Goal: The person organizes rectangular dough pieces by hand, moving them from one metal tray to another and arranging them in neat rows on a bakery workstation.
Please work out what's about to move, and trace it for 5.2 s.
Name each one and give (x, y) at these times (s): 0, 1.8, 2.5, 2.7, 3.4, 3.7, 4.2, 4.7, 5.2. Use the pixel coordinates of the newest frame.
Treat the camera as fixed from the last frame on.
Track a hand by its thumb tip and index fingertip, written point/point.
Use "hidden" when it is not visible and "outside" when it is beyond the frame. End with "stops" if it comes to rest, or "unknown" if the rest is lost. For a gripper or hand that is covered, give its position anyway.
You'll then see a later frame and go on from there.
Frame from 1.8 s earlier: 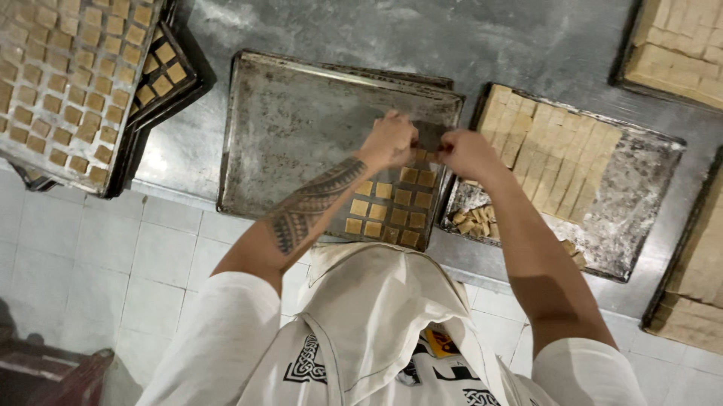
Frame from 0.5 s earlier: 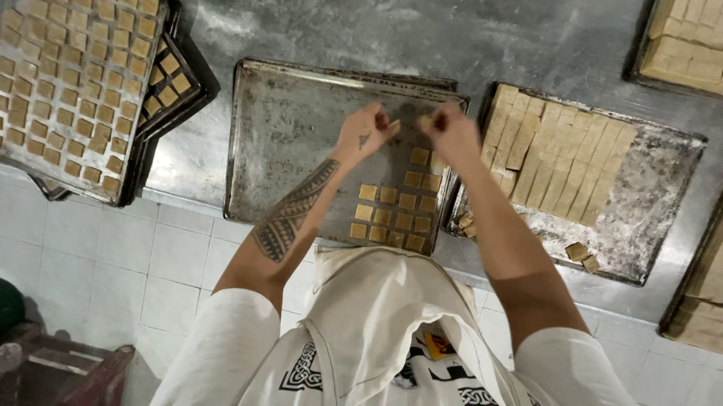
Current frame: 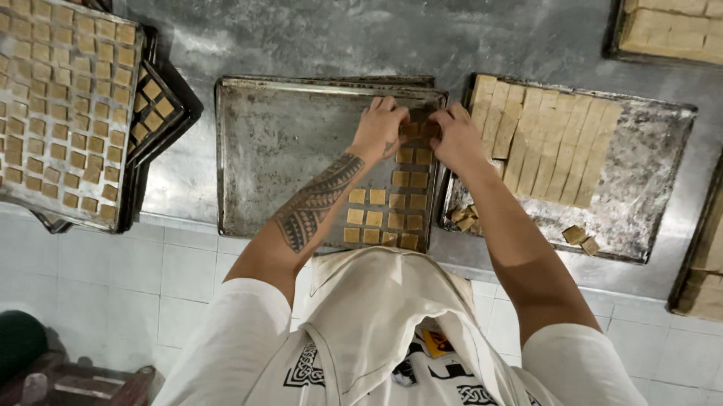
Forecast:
stack of dough squares: hidden hidden (615, 133) (618, 128) (626, 119) (625, 119) (644, 111) (593, 110) (451, 141)
dough square: (410, 130) (519, 134) stops
dough square: (429, 131) (555, 139) stops
left hand: (400, 138)/(402, 122) (462, 223)/(467, 211) (468, 234)/(463, 226) (464, 235)/(460, 224) (463, 238)/(458, 232) (461, 238)/(456, 231) (459, 238)/(454, 230) (454, 215)/(450, 208) (451, 179)/(447, 172)
right hand: (432, 144)/(433, 120) (675, 158)/(680, 157) (610, 138)/(613, 118) (612, 134)/(614, 118) (621, 124)/(620, 115) (620, 124)/(620, 113) (643, 104)/(641, 99) (583, 111)/(587, 94) (450, 140)/(447, 125)

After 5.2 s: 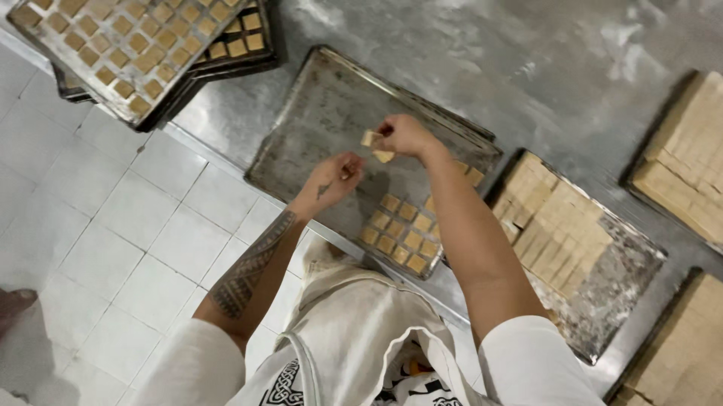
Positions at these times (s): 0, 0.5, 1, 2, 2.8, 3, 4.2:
stack of dough squares: (377, 145) (385, 141) (370, 130) (362, 131) (361, 127) stops
dough square: hidden hidden (398, 166) (382, 180) stops
dough square: hidden hidden (414, 169) (399, 186) stops
left hand: (358, 174)/(358, 167) (365, 131)/(380, 118) (385, 168)/(390, 160) (349, 130)/(357, 112) (346, 120)/(344, 115) (339, 129)/(337, 124) (380, 151)/(393, 133)
right hand: (377, 145)/(381, 132) (402, 138)/(403, 125) (417, 170)/(421, 157) (378, 145)/(386, 128) (374, 131)/(375, 124) (372, 132)/(375, 126) (411, 160)/(418, 142)

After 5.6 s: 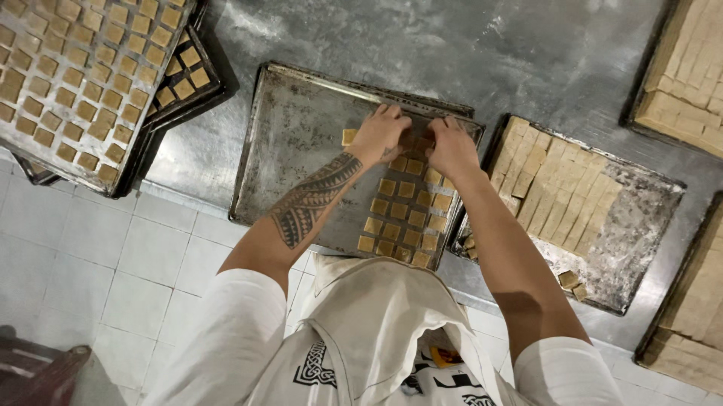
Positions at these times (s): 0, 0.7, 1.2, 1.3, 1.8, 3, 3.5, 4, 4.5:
stack of dough squares: (350, 138) (356, 141) (359, 144) (365, 144) (348, 140) (348, 140) (344, 139) (329, 141) (329, 141)
dough square: hidden hidden hidden hidden (419, 134) (444, 123) stops
left hand: (398, 147)/(406, 126) (340, 139)/(345, 125) (345, 140)/(345, 136) (347, 141)/(346, 136) (419, 135)/(412, 133) (332, 133)/(331, 127) (338, 134)/(340, 127) (389, 117)/(386, 115) (389, 122)/(401, 104)
right hand: (429, 154)/(433, 132) (371, 146)/(369, 131) (371, 141)/(371, 134) (371, 138)/(372, 132) (466, 137)/(473, 137) (380, 144)/(387, 135) (360, 142)/(364, 134) (427, 129)/(432, 125) (424, 135)/(427, 116)

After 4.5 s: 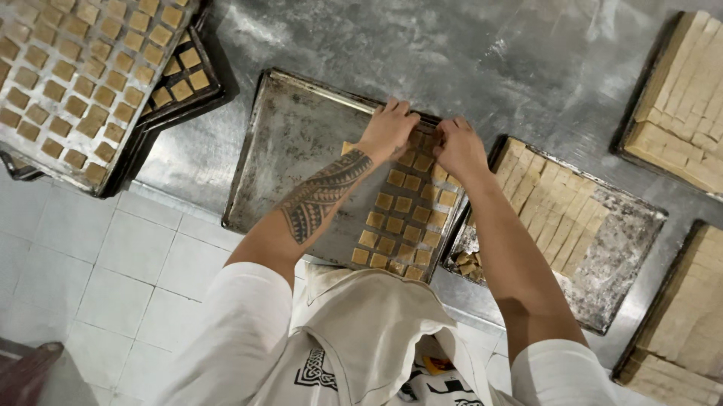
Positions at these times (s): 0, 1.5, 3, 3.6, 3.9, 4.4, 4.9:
stack of dough squares: hidden hidden hidden (586, 195) (583, 195) (587, 193) (601, 182)
dough square: (413, 138) (424, 113) stops
dough square: (430, 143) (442, 120) stops
dough square: hidden (338, 222) hidden (357, 224) stops
dough square: hidden (346, 229) hidden (376, 229) stops
left hand: (402, 134)/(415, 117) (326, 228)/(337, 210) (369, 210)/(367, 196) (391, 254)/(388, 242) (401, 256)/(398, 244) (394, 259)/(390, 247) (389, 256)/(387, 246)
right hand: (438, 149)/(442, 130) (360, 229)/(354, 213) (566, 245)/(578, 238) (572, 199)/(574, 183) (574, 200)/(572, 189) (576, 197)/(576, 185) (595, 175)/(597, 169)

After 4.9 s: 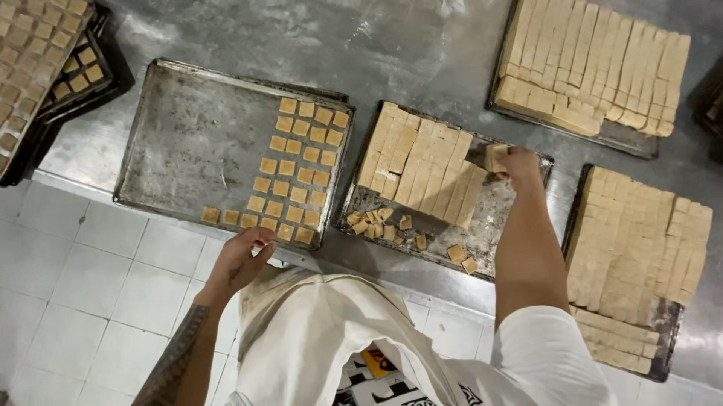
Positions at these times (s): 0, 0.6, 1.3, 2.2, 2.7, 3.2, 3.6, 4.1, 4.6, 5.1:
stack of dough squares: (496, 158) (292, 140) (265, 150) (259, 133) (265, 141) (264, 142) (251, 138) (251, 138) (266, 121) (263, 127)
left hand: (272, 247)/(271, 236) (230, 176)/(227, 164) (253, 145)/(260, 137) (251, 204)/(259, 181) (257, 153)/(260, 133) (252, 136)/(253, 130) (258, 183)/(260, 175) (255, 180)/(261, 155) (255, 128)/(264, 101) (251, 124)/(248, 124)
right hand: (492, 152)/(496, 147) (303, 144)/(308, 128) (286, 150)/(288, 140) (281, 208)/(279, 185) (283, 157)/(287, 136) (283, 143)/(286, 136) (284, 185)/(288, 174) (285, 181)/(284, 155) (287, 138)/(280, 113) (278, 128)/(285, 123)

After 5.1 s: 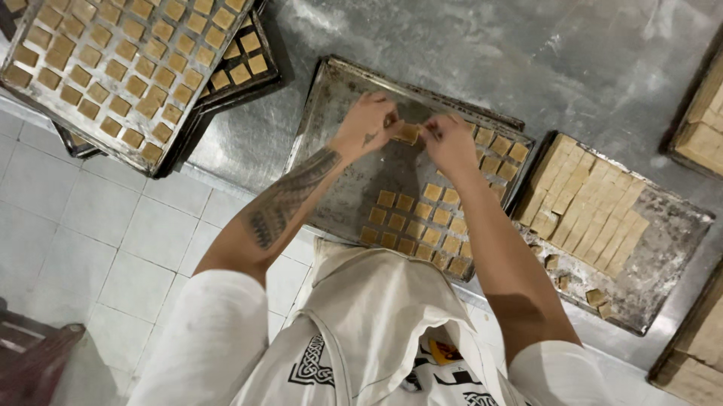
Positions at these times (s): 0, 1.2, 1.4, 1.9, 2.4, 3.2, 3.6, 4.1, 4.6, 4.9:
stack of dough squares: (407, 133) (407, 130) (406, 132) (410, 126) (410, 126) (398, 109) (397, 104) stops
dough square: (392, 125) (398, 174) stops
dough square: hidden hidden hidden (438, 133) (426, 158) stops
dough square: hidden hidden hidden hidden hidden hidden (374, 93) (367, 115) (420, 134) (416, 133)
left hand: (396, 129)/(391, 127) (389, 134)/(398, 118) (385, 132)/(395, 120) (407, 125)/(402, 124) (396, 153)/(408, 137) (383, 103)/(382, 100) (371, 94)/(363, 96) (365, 116)/(361, 114) (412, 126)/(419, 121) (408, 131)/(421, 114)
right hand: (423, 137)/(428, 131) (418, 152)/(424, 132) (421, 138)/(417, 122) (441, 135)/(444, 132) (426, 167)/(434, 144) (409, 119)/(411, 100) (399, 122)/(409, 103) (403, 120)/(413, 111) (441, 139)/(443, 127) (440, 147)/(443, 125)

